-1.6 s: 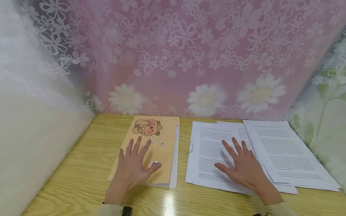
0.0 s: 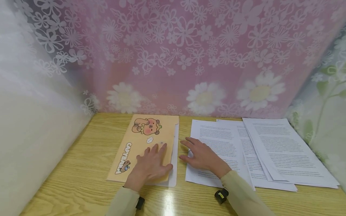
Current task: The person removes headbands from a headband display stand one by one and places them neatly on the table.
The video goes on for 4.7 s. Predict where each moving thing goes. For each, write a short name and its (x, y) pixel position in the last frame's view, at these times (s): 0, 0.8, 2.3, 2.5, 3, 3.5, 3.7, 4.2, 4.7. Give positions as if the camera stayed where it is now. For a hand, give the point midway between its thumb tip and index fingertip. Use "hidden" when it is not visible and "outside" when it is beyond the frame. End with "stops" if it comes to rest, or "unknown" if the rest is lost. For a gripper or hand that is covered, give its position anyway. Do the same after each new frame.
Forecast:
left hand: (172, 153) (171, 150) (152, 140) stops
right hand: (184, 149) (180, 151) (182, 152) (186, 151) (205, 149) (224, 148) (233, 150) (245, 155) (242, 154)

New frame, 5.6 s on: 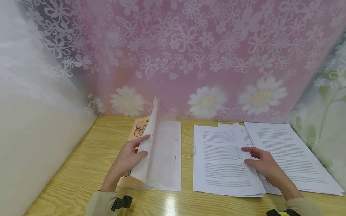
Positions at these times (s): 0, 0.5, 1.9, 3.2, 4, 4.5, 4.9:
stack of printed papers: (225, 158) (229, 147) (195, 140) (175, 144) (171, 143) (168, 143) (166, 143)
right hand: (246, 155) (252, 144) (221, 138) (199, 140) (194, 136) (188, 135) (182, 136)

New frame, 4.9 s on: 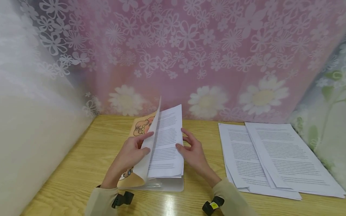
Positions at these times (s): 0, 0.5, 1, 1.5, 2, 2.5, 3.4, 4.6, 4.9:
right hand: (182, 136) (175, 137) (169, 139) (168, 139) (173, 140) (192, 141) (247, 141) (288, 149) (294, 152)

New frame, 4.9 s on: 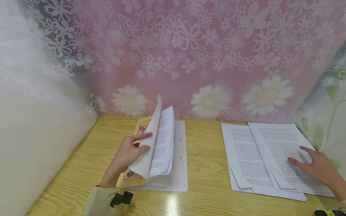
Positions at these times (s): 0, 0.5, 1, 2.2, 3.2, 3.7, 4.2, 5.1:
stack of printed papers: (293, 157) (285, 158) (282, 159) (279, 161) (277, 147) (277, 143) (261, 143) (233, 143)
right hand: (298, 152) (294, 156) (301, 159) (306, 155) (309, 151) (310, 148) unknown

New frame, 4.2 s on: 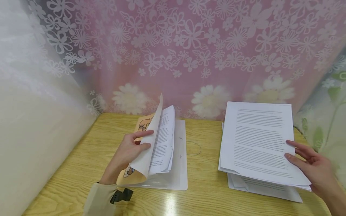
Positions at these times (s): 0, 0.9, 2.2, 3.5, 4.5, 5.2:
stack of printed papers: (262, 141) (235, 141) (208, 144) (203, 144) (196, 144) (189, 143)

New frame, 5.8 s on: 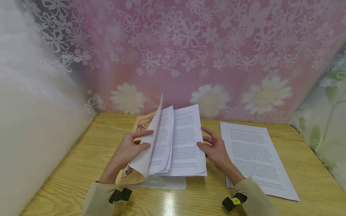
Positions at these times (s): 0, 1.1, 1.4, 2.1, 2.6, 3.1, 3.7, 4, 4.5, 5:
stack of printed papers: (184, 142) (180, 142) (179, 142) (178, 143) (176, 143) (174, 143) (173, 143) (174, 143) stops
right hand: (203, 135) (193, 135) (190, 135) (189, 133) (185, 135) (181, 136) (179, 136) (182, 137) (194, 138) (212, 142)

